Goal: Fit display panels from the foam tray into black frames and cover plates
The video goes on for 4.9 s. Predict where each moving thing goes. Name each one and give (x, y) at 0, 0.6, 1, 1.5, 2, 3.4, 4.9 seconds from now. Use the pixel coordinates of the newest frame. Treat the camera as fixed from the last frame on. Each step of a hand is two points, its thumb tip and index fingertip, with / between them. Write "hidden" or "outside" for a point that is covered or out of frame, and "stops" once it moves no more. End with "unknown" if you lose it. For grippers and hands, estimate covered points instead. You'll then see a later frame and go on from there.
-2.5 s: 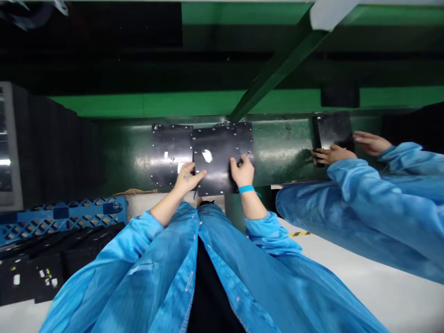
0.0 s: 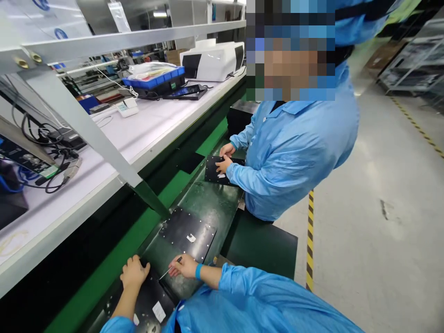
black cover plate with two white labels: (144, 303) (166, 278) (186, 276) (190, 270) (191, 261) (183, 261) (207, 230)
thin metal hand tool: (167, 272) hidden hidden hidden hidden hidden (182, 274)
glossy display panel: hidden outside (155, 324) (157, 329) outside hidden hidden
left hand: (146, 261)/(141, 262) (127, 276)/(123, 281) outside (161, 327)/outside outside unknown
right hand: (163, 263)/(170, 270) (168, 293)/(178, 289) (180, 291)/(187, 293) (182, 292)/(192, 284) (184, 286)/(194, 276) (183, 294)/(190, 289) (186, 274)/(185, 264)

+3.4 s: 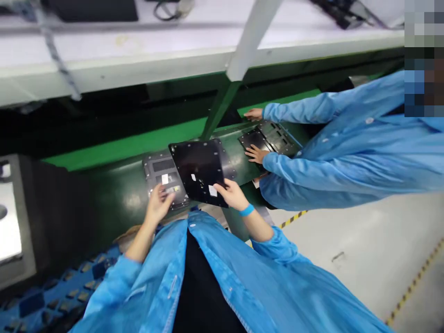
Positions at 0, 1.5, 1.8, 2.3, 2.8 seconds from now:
black cover plate with two white labels: (200, 172) (224, 160) stops
black cover plate with yellow sticker: hidden hidden (172, 190) (162, 190) (160, 192)
thin metal hand tool: hidden (200, 177) (196, 179) (190, 181) (189, 181)
right hand: (210, 184)/(212, 186) (207, 178)/(202, 174) (188, 186)/(184, 183) (196, 177)/(190, 182) (192, 177)/(187, 183)

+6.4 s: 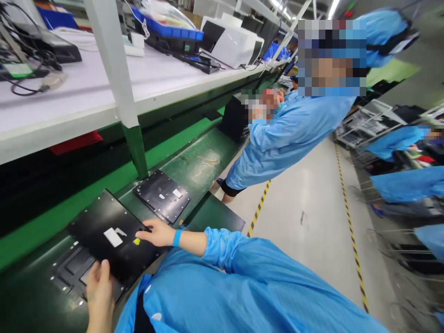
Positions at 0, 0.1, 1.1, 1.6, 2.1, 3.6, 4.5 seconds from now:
black cover plate with yellow sticker: (114, 237) (109, 238) (102, 278) (141, 232) (164, 202) (167, 196) (167, 196)
thin metal hand tool: hidden hidden (132, 247) (161, 217) (183, 194) (149, 250) (140, 248)
left hand: (103, 269)/(98, 265) (100, 257)/(89, 256) (93, 299)/(88, 301) (137, 255)/(136, 250) (181, 230)/(156, 216) (120, 239)/(107, 237) (117, 237)/(108, 236)
right hand: (131, 237)/(136, 241) (129, 232)/(134, 230) (121, 270)/(126, 255) (158, 223)/(161, 214) (174, 201)/(180, 192) (155, 239)/(155, 247) (144, 237)/(144, 245)

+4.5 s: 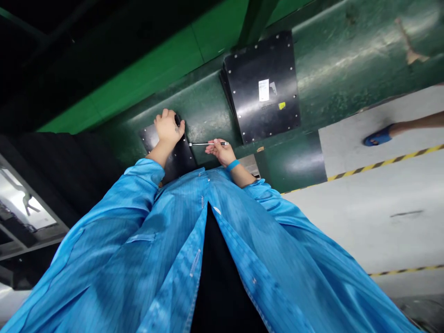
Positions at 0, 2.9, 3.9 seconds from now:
plain black cover plate: (169, 151) (211, 157) (168, 155)
thin metal hand tool: (205, 144) hidden (193, 135)
left hand: (185, 121)/(176, 116) (126, 192)/(119, 188) (162, 165)/(159, 161)
right hand: (213, 136)/(209, 143) (223, 164)/(229, 158) (183, 153)/(188, 150)

